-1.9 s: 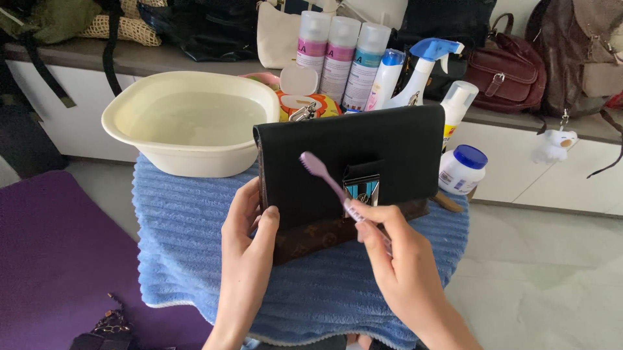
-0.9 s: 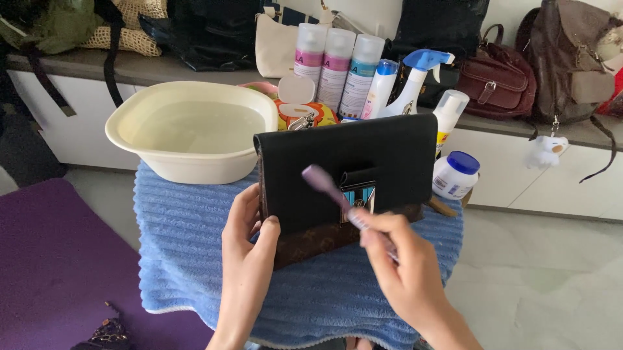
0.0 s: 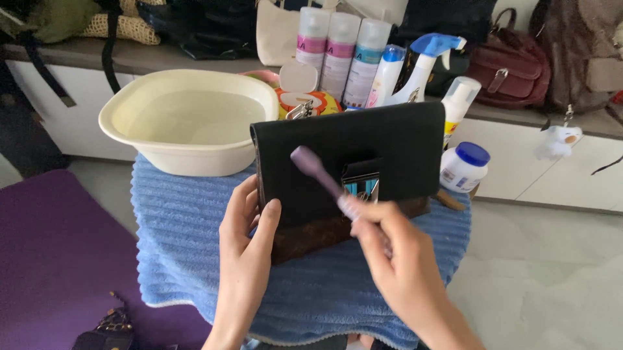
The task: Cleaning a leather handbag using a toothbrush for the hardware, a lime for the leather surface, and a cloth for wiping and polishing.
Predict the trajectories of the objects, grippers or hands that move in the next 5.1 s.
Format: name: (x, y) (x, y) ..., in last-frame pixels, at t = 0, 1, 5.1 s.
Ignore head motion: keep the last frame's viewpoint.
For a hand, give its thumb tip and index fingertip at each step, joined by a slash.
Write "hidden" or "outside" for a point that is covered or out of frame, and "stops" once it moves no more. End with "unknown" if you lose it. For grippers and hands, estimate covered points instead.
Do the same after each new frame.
black leather handbag with chain strap: (347, 179) (350, 183) (303, 175)
purple toothbrush: (339, 194) (389, 171) (423, 200)
left hand: (274, 202)/(273, 175) (274, 209)/(275, 181) (219, 215)/(221, 199)
right hand: (359, 227)/(348, 205) (400, 207)/(394, 180) (397, 49)/(396, 26)

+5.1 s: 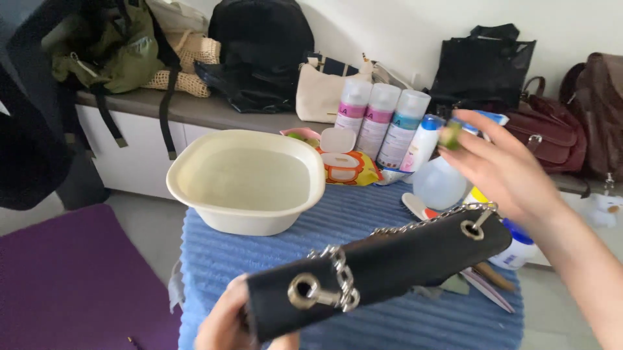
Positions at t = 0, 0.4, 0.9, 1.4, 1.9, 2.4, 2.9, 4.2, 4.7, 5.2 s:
black leather handbag with chain strap: (375, 272) (389, 276) (411, 312) (414, 313) (419, 298) (410, 302) (421, 295) (424, 295) (418, 300) (392, 292)
cut lime piece: (451, 135) (591, 158) (443, 240) (485, 200) (449, 254) (407, 298) (404, 306) (403, 347) (461, 254) (472, 231)
left hand: (288, 311)/(291, 295) (317, 298)/(315, 277) (401, 335)/(391, 273) (396, 268)/(430, 207) (396, 306)/(400, 260) (388, 328)/(386, 230) (394, 326)/(385, 230) (393, 336)/(388, 234) (396, 334)/(390, 243) (296, 163)/(385, 208)
right hand: (460, 139)/(454, 115) (610, 171)/(577, 138) (440, 267)/(443, 205) (491, 227)/(482, 172) (445, 280)/(440, 232) (405, 313)/(400, 258) (405, 326)/(393, 287) outside/(409, 326) (456, 270)/(480, 231) (466, 246)/(508, 205)

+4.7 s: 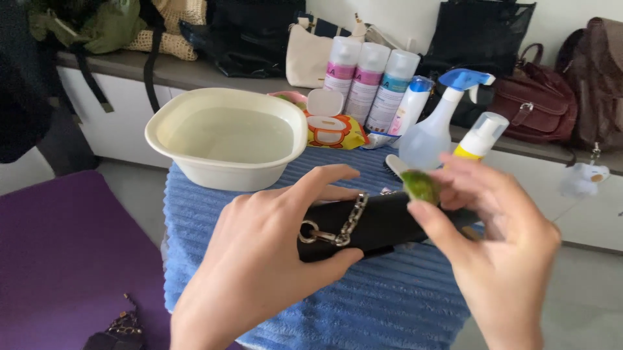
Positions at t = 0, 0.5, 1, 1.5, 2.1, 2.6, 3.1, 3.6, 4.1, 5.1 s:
black leather handbag with chain strap: (375, 224) (359, 229) (422, 217) (379, 216) (368, 201) (365, 200) (365, 203) (355, 218) (343, 217) (339, 208)
cut lime piece: (420, 187) (432, 167) (495, 137) (391, 107) outside (577, 147) (476, 151) (448, 148) (466, 146) (425, 199)
left hand: (353, 253)/(354, 174) (272, 102)/(359, 154) (452, 142)/(437, 20) (390, 134)/(356, 57) (391, 143)/(385, 114) (372, 127)/(381, 112) (400, 183)/(413, 189) (395, 292)/(409, 293) (357, 240)/(390, 270) (380, 214)/(388, 247)
right hand: (414, 202)/(438, 165) (425, 180)/(467, 142) (507, 151)/(519, 125) (395, 129)/(421, 76) outside/(619, 235) outside (513, 165)/(477, 114) (473, 157)/(454, 122) (496, 156)/(460, 121) (430, 213)/(432, 186)

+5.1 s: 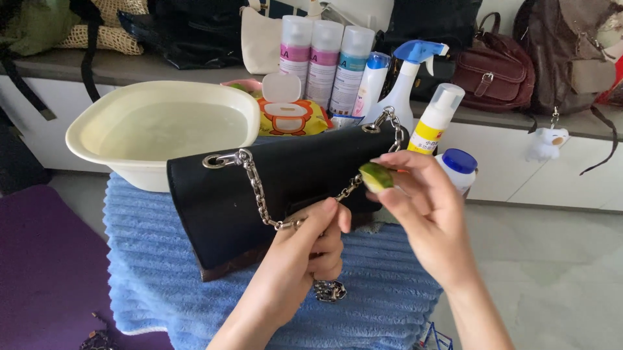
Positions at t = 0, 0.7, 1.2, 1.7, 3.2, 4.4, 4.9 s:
black leather handbag with chain strap: (287, 196) (276, 184) (279, 187) (278, 190) stops
cut lime piece: (376, 177) (357, 180) (331, 210) (347, 187) (362, 183) (374, 148) (382, 131)
left hand: (331, 198)/(342, 232) (309, 217)/(322, 181) (306, 224)/(326, 183) (303, 226)/(326, 183) (286, 229)/(328, 191) (291, 222)/(329, 189) (292, 228)/(329, 189)
right hand: (382, 192)/(383, 163) (355, 203)/(363, 173) (329, 226)/(338, 202) (336, 208)/(348, 188) (369, 195)/(376, 155) (372, 162)/(381, 140) (376, 146)/(389, 129)

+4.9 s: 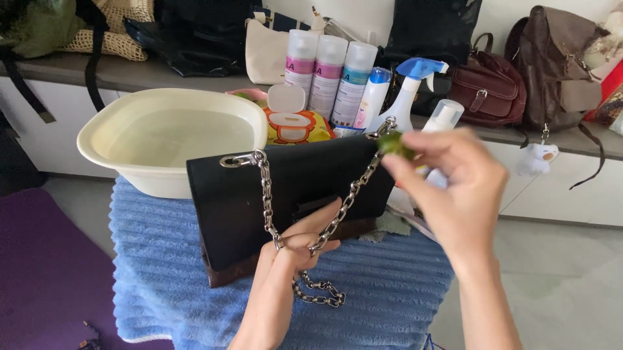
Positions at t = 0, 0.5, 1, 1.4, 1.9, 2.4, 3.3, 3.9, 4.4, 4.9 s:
cut lime piece: (394, 146) (399, 143) (400, 147) (369, 179) (357, 156) (376, 179) (371, 189) (401, 141) (403, 135) (395, 155)
right hand: (387, 160)/(401, 144) (388, 158)/(405, 144) (385, 166)/(407, 155) (358, 193)/(375, 178) (349, 164)/(365, 157) (374, 189)/(384, 171) (368, 201)/(377, 180) (395, 156)/(408, 131) (397, 150)/(409, 127) (386, 170)/(395, 150)

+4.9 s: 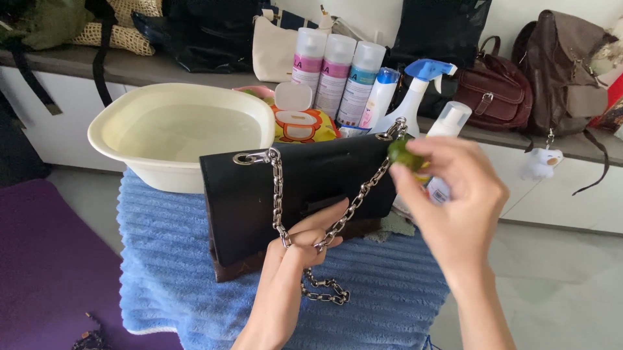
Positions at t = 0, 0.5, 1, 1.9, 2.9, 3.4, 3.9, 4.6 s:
cut lime piece: (405, 155) (377, 189) (363, 208) (343, 234) (344, 231) (335, 253) (351, 219) (351, 217)
left hand: (314, 236)/(351, 200) (315, 240)/(353, 198) (317, 248)/(354, 201) (311, 249)/(350, 205) (312, 250)/(348, 204) (313, 245)/(350, 215) (311, 250)/(350, 206) (313, 249)/(348, 202)
right hand: (395, 168)/(405, 149) (371, 200)/(380, 181) (354, 219)/(358, 202) (338, 242)/(343, 226) (334, 247)/(338, 229) (330, 268)/(332, 246) (342, 231)/(349, 214) (346, 230)/(350, 215)

